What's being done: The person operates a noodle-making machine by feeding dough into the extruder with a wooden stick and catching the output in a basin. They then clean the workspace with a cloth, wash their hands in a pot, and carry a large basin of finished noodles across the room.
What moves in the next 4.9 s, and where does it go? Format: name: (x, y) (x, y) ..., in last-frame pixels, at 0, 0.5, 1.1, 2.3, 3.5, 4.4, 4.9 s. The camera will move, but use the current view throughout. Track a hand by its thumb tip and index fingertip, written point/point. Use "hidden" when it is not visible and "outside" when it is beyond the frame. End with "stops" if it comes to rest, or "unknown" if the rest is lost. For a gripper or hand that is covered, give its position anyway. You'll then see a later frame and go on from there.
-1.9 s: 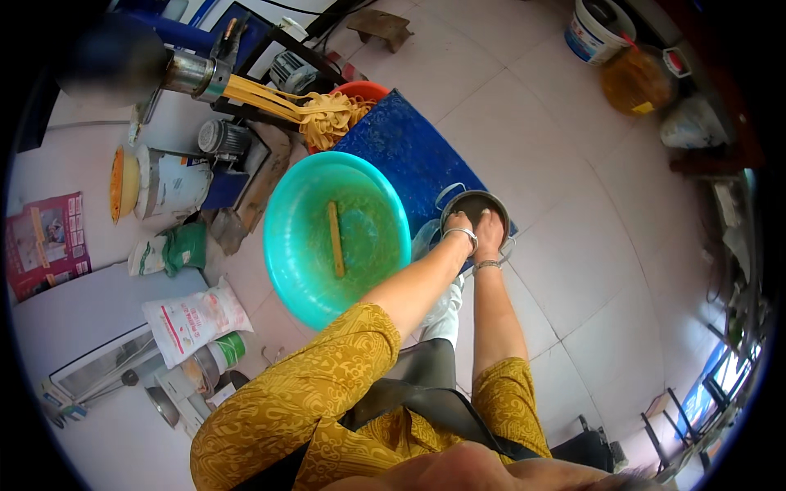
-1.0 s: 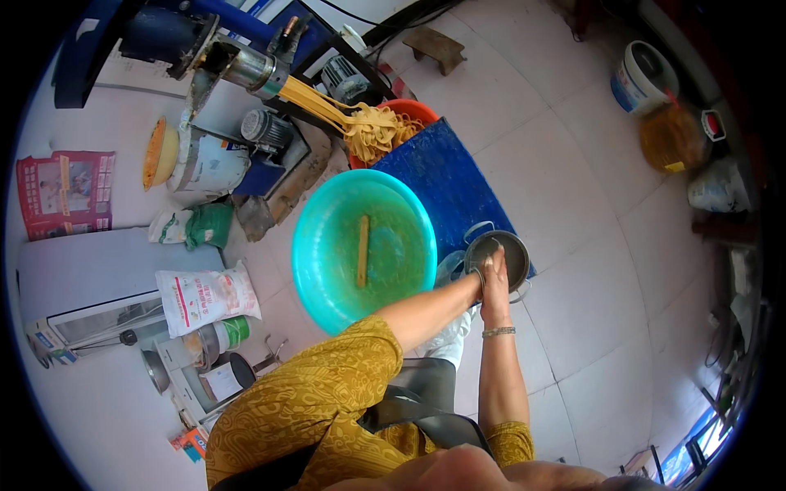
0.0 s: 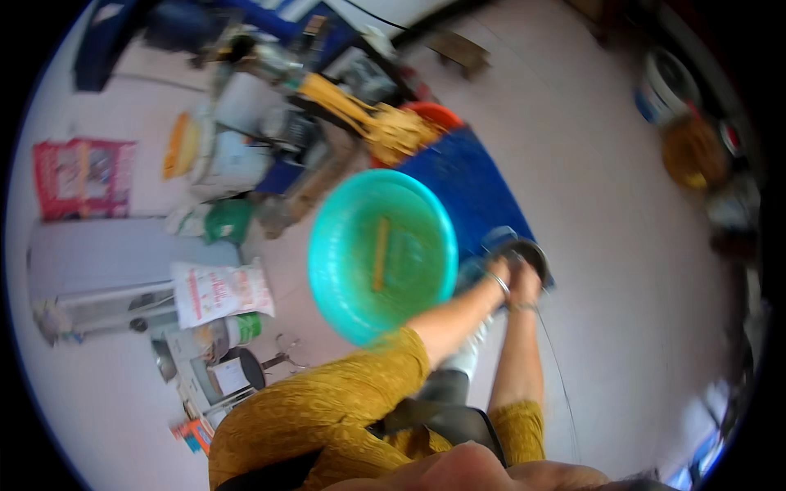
left hand: (511, 255)/(515, 259) (511, 254)/(524, 258) (503, 252)/(504, 260) (510, 296)/(520, 278) (645, 232)/(648, 245) (535, 79)/(542, 89) (535, 51)/(531, 60)
right hand: (525, 259)/(519, 254) (506, 258)/(511, 246) (506, 260)/(500, 264) (521, 260)/(518, 255) (660, 240)/(647, 248) (716, 137)/(715, 142) unknown

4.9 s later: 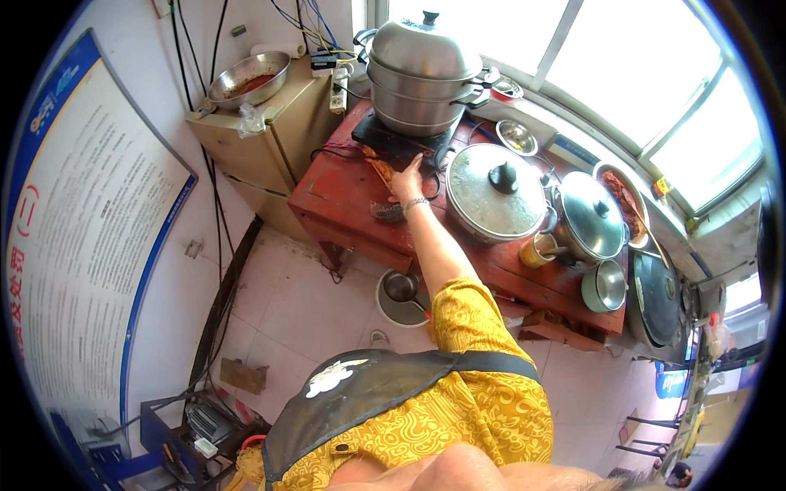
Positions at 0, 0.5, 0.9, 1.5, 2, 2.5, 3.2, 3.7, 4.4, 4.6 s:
blue and white cloth: hidden hidden hidden (619, 274) (631, 303) (474, 369) (432, 371) (504, 355) (470, 346) (458, 347)
left hand: (276, 417)/(278, 419) (260, 348)/(263, 350) (272, 299)/(277, 302) (346, 341)/(344, 341) (382, 354)/(379, 352) (484, 369)/(492, 363) (412, 359)/(432, 345) (497, 343)/(503, 337) (470, 334)/(479, 335) (457, 337)/(464, 340)
right hand: (394, 177)/(424, 157) (407, 168)/(431, 149) (438, 283)/(446, 258) (597, 296)/(605, 282) (637, 298)/(635, 297) (502, 386)/(497, 368) (465, 365)/(429, 353) (511, 310)/(506, 301) (557, 239)/(547, 232) (556, 237)/(548, 233)

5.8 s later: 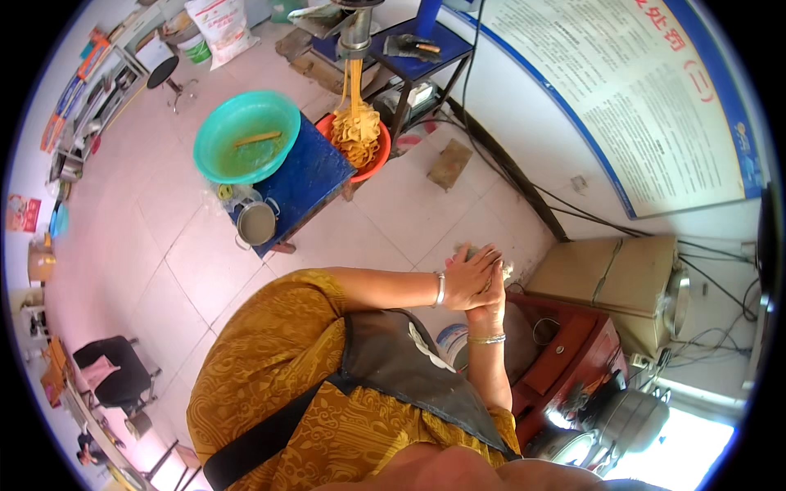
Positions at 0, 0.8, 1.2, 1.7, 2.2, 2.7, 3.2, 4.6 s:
blue and white cloth: (501, 266) (453, 235) (379, 162) (373, 194) (304, 183) stops
left hand: (494, 297)/(503, 262) (431, 202)/(429, 194) (371, 140)/(382, 145) (370, 150)/(383, 155) (271, 197)/(281, 212) (362, 252)/(374, 253) (361, 232)/(370, 232) (418, 116)/(415, 114)
right hand: (510, 262)/(489, 246) (445, 216)/(443, 223) (380, 171)/(373, 162) (374, 149)/(367, 159) (352, 80)/(357, 69) (348, 76)/(349, 81) (425, 116)/(423, 118) (429, 146)/(429, 149)

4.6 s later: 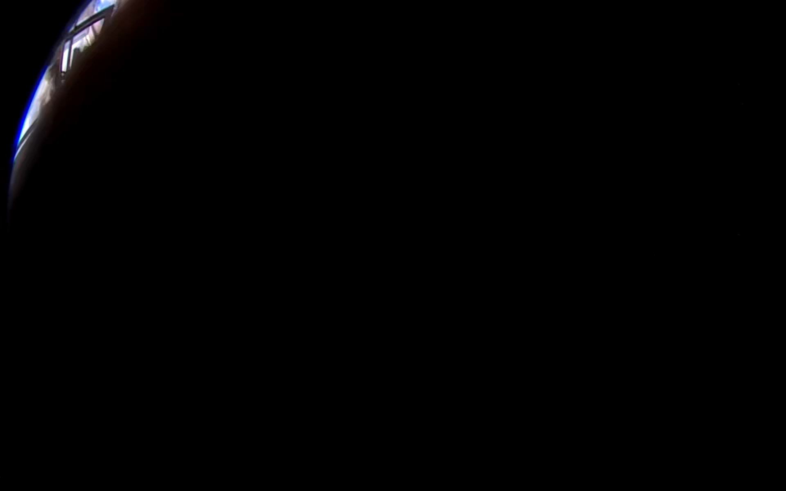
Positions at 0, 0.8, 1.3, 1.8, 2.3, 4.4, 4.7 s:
orange plastic basin: hidden (610, 121) (608, 113) (604, 110) (592, 111) (217, 139) (113, 41)
bunch of flat yellow noodles: hidden (630, 130) (624, 128) (618, 127) (608, 133) (223, 152) (109, 6)
small blue-topped table: outside outside outside (562, 15) (553, 15) outside outside
left hand: (595, 308)/(605, 292) (544, 100)/(558, 97) (507, 110)/(510, 106) (517, 58)/(547, 71) (478, 42)/(500, 57) (196, 160)/(197, 150) (120, 114)/(120, 107)
right hand: (561, 232)/(558, 227) (579, 153)/(578, 151) (560, 142)/(559, 140) (554, 138)/(553, 137) (538, 142)/(536, 140) (412, 97)/(419, 70) unknown

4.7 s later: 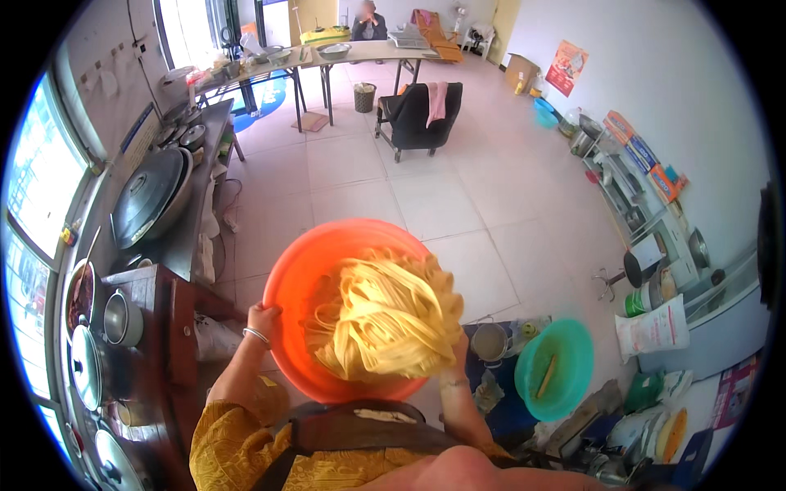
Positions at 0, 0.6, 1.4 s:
orange plastic basin: (354, 311) (326, 201) (338, 116)
bunch of flat yellow noodles: (387, 315) (347, 195) (352, 114)
left hand: (277, 307)/(279, 302) (271, 218)/(270, 216) (294, 122)/(289, 128)
right hand: (434, 328)/(435, 324) (390, 181)/(388, 192) (379, 103)/(373, 106)

